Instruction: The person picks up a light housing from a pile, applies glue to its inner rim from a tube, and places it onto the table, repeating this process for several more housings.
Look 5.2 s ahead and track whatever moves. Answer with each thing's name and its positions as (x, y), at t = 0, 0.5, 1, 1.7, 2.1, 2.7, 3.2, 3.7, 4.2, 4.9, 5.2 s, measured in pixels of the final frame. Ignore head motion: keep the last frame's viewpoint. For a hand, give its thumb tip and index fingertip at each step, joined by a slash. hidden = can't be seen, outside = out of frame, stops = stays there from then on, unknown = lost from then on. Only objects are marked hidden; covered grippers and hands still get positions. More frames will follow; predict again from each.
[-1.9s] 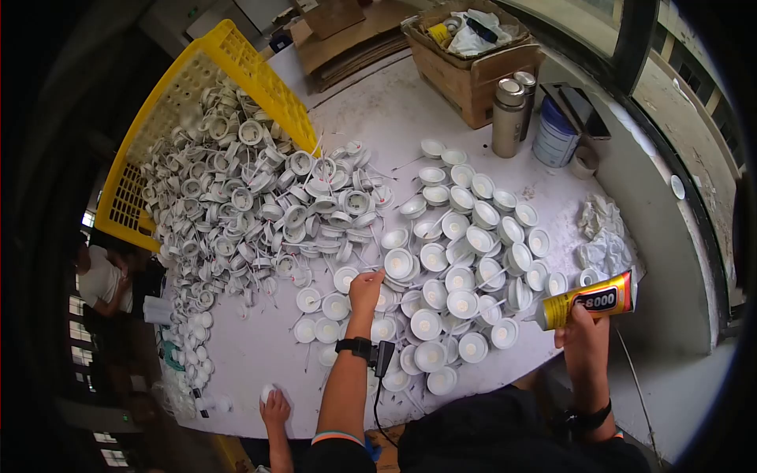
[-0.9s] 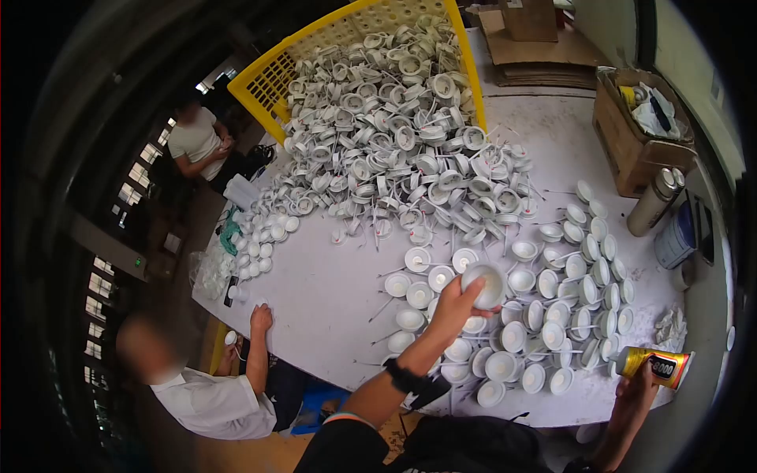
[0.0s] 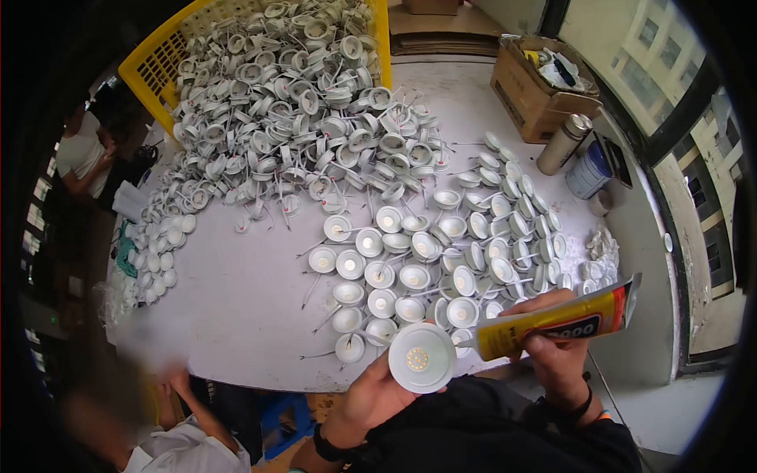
yellow glue tube: (556, 323) (533, 336) (519, 356) (534, 356) (507, 341) (582, 308) (608, 315) (624, 284) (626, 272) (614, 290) (590, 320)
white round light housing: (421, 357) (435, 366) (434, 375) (430, 366) (429, 373) (266, 332) (247, 339) (270, 344) (270, 344) hidden hidden
white round light housing: hidden hidden hidden hidden hidden (442, 313) (442, 313) (442, 313) (438, 313) (445, 345) (448, 363)
left hand: (382, 350)/(425, 329) (398, 355)/(440, 337) (403, 362)/(443, 342) (385, 356)/(424, 331) (382, 359)/(422, 330) (246, 329)/(264, 321) (228, 334)/(237, 339) (428, 325)/(423, 329) (430, 319)/(424, 328) (441, 351)/(448, 334) (407, 361)/(439, 336)
right hand: (531, 339)/(531, 308) (487, 354)/(498, 319) (475, 372)/(484, 334) (493, 391)/(492, 356) (458, 363)/(464, 332) (569, 311)/(563, 305) (598, 317)/(588, 312) (619, 285)/(612, 283) (623, 271)/(616, 271) (611, 296)/(595, 283) (579, 335)/(567, 314)

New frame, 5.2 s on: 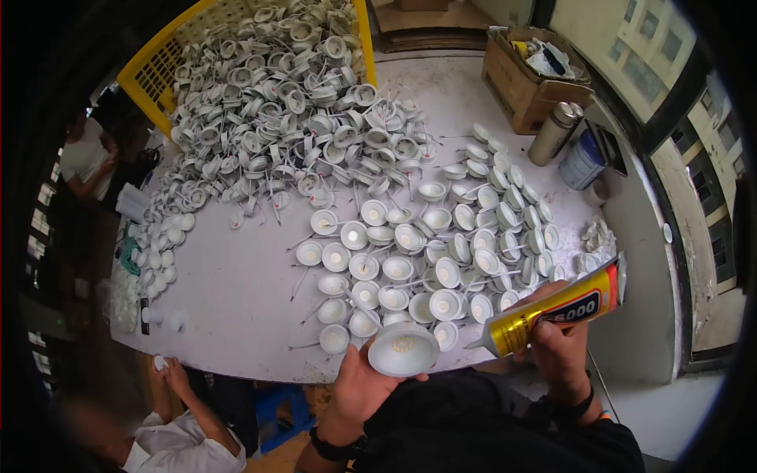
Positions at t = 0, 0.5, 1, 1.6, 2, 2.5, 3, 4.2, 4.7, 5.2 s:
yellow glue tube: (556, 311) (493, 368) (475, 373) (470, 371) (478, 369) (444, 325) (566, 291) (638, 271) (633, 265) (588, 277)
white round light housing: (403, 350) (390, 379) (389, 387) (390, 377) (379, 362) (375, 356) (262, 326) (253, 329) stops
white round light housing: (445, 304) (445, 304) (445, 304) (445, 304) (445, 304) (445, 304) (445, 304) (478, 265) (464, 238) (437, 262)
left hand: (362, 346)/(401, 324) (347, 367)/(401, 342) (347, 381)/(401, 350) (351, 370)/(398, 339) (338, 355)/(384, 324) (335, 346)/(386, 322) (244, 320)/(261, 316) (483, 260)/(470, 273) (471, 237)/(474, 247) (396, 285)/(437, 289)
right hand: (541, 327)/(532, 304) (445, 384)/(454, 349) (431, 384)/(434, 352) (426, 380)/(422, 347) (433, 403)/(431, 365) (399, 341)/(410, 312) (547, 296)/(542, 289) (632, 269)/(626, 269) (626, 264)/(618, 263) (576, 286)/(567, 268)

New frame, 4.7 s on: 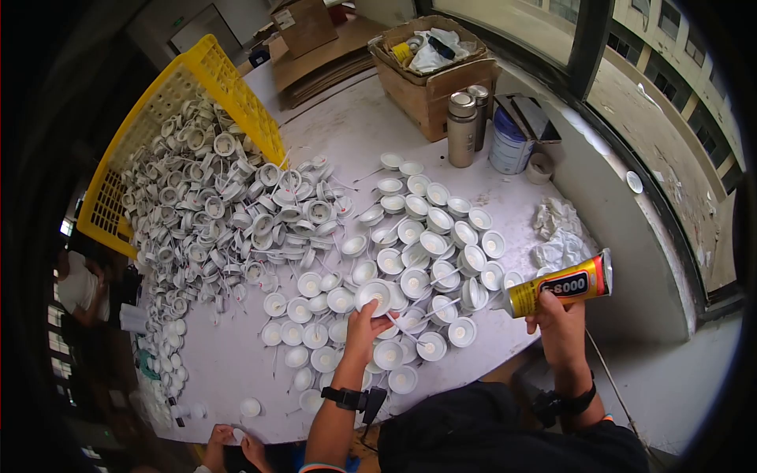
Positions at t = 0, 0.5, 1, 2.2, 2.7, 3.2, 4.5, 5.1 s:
yellow glue tube: (559, 286) (429, 365) (369, 370) (411, 317) (389, 334) (364, 364) (305, 420) (300, 421)
white round light housing: (373, 298) (322, 347) (333, 354) (336, 336) (310, 377) (307, 400) (267, 423) (265, 426)
left hand: (372, 300)/(384, 304) (290, 375)/(329, 369) (301, 384)/(298, 378) (342, 342)/(343, 334) (322, 375)/(331, 358) (318, 394)/(320, 368) (274, 410)/(296, 391) unknown
right hand: (545, 292)/(540, 287) (408, 380)/(412, 352) (351, 380)/(365, 350) (392, 329)/(400, 309) (368, 340)/(379, 304) (330, 380)/(349, 335) (291, 426)/(290, 401) (288, 425)/(283, 398)

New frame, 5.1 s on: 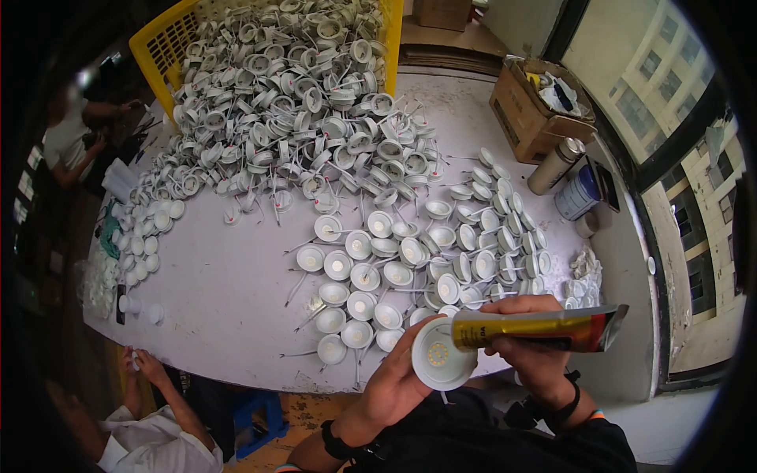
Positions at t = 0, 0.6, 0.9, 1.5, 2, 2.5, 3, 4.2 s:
yellow glue tube: (537, 330) (531, 341) (537, 344) (503, 317) (529, 298) (585, 316) (603, 309) (595, 288)
white round light housing: (445, 353) (447, 356) (440, 346) (448, 341) (269, 315) (222, 336) (256, 339) hidden
white round light housing: (452, 319) (452, 319) (452, 319) (452, 319) (452, 319) (452, 319) (452, 319) (428, 320)
right hand: (490, 346)/(501, 309) (483, 353)/(494, 320) (494, 353)/(504, 322) (458, 335)/(464, 309) (509, 304)/(510, 285) (581, 316)/(572, 310) (599, 308)/(591, 304) (594, 284)/(584, 275)

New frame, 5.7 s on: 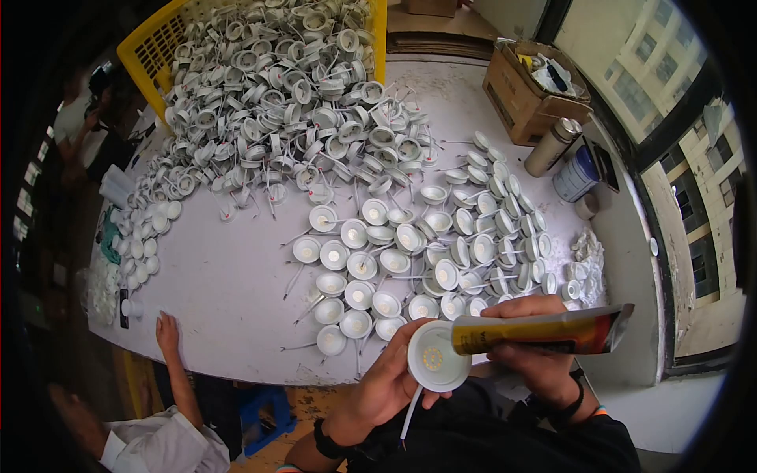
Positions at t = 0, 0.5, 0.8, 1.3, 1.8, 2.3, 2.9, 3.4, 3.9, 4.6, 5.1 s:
yellow glue tube: (539, 332) (536, 338) (534, 344) (537, 350) (503, 326) (561, 288) (592, 293) (614, 276) (613, 271) (570, 305) (543, 333)
white round light housing: (439, 356) (444, 364) (439, 362) (431, 357) (417, 345) (301, 314) hidden hidden hidden hidden hidden
white round light housing: (446, 274) (446, 274) (446, 274) (446, 274) (446, 274) (446, 274) (446, 274) (450, 271) (442, 281) (431, 340) (442, 359)
right hand: (492, 351)/(508, 312) (488, 356)/(501, 320) (487, 363)/(500, 324) (493, 364)/(500, 328) (458, 357)/(453, 327) (541, 295)/(538, 273) (587, 291)/(577, 286) (609, 275)/(601, 269) (609, 272)/(600, 264) (551, 320)/(547, 297) (499, 353)/(513, 312)

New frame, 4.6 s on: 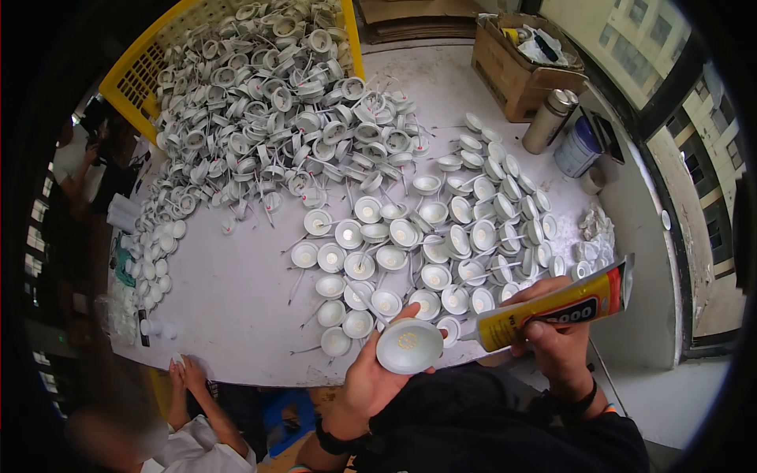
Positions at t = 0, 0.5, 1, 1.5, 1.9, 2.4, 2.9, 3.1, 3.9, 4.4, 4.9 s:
yellow glue tube: (554, 311) (515, 348) (509, 350) (507, 357) (494, 359) (484, 320) (560, 304) (573, 297) (608, 241) (602, 250) (547, 304)
white round light housing: (409, 346) (416, 369) (416, 377) (407, 371) (399, 362) (356, 352) (252, 321) (248, 314) stops
white round light housing: (403, 233) (403, 233) (403, 233) (403, 233) (403, 233) (403, 233) (403, 233) (403, 233) (402, 234) (371, 274) (391, 347)
left hand: (373, 325)/(415, 309) (378, 350)/(426, 334) (381, 360)/(431, 343) (371, 355)/(419, 333) (361, 345)/(403, 324) (325, 338)/(366, 317) (236, 317)/(250, 313) (229, 317)/(237, 318) (400, 238)/(396, 247) (374, 277)/(384, 268) (352, 331)/(398, 311)
right hand: (529, 330)/(529, 301) (466, 368)/(480, 325) (461, 368)/(468, 329) (464, 365)/(468, 331) (444, 392)/(446, 359) (447, 335)/(451, 308) (545, 307)/(542, 292) (561, 298)/(558, 285) (602, 241)/(596, 236) (598, 252)/(587, 244) (528, 317)/(524, 288)

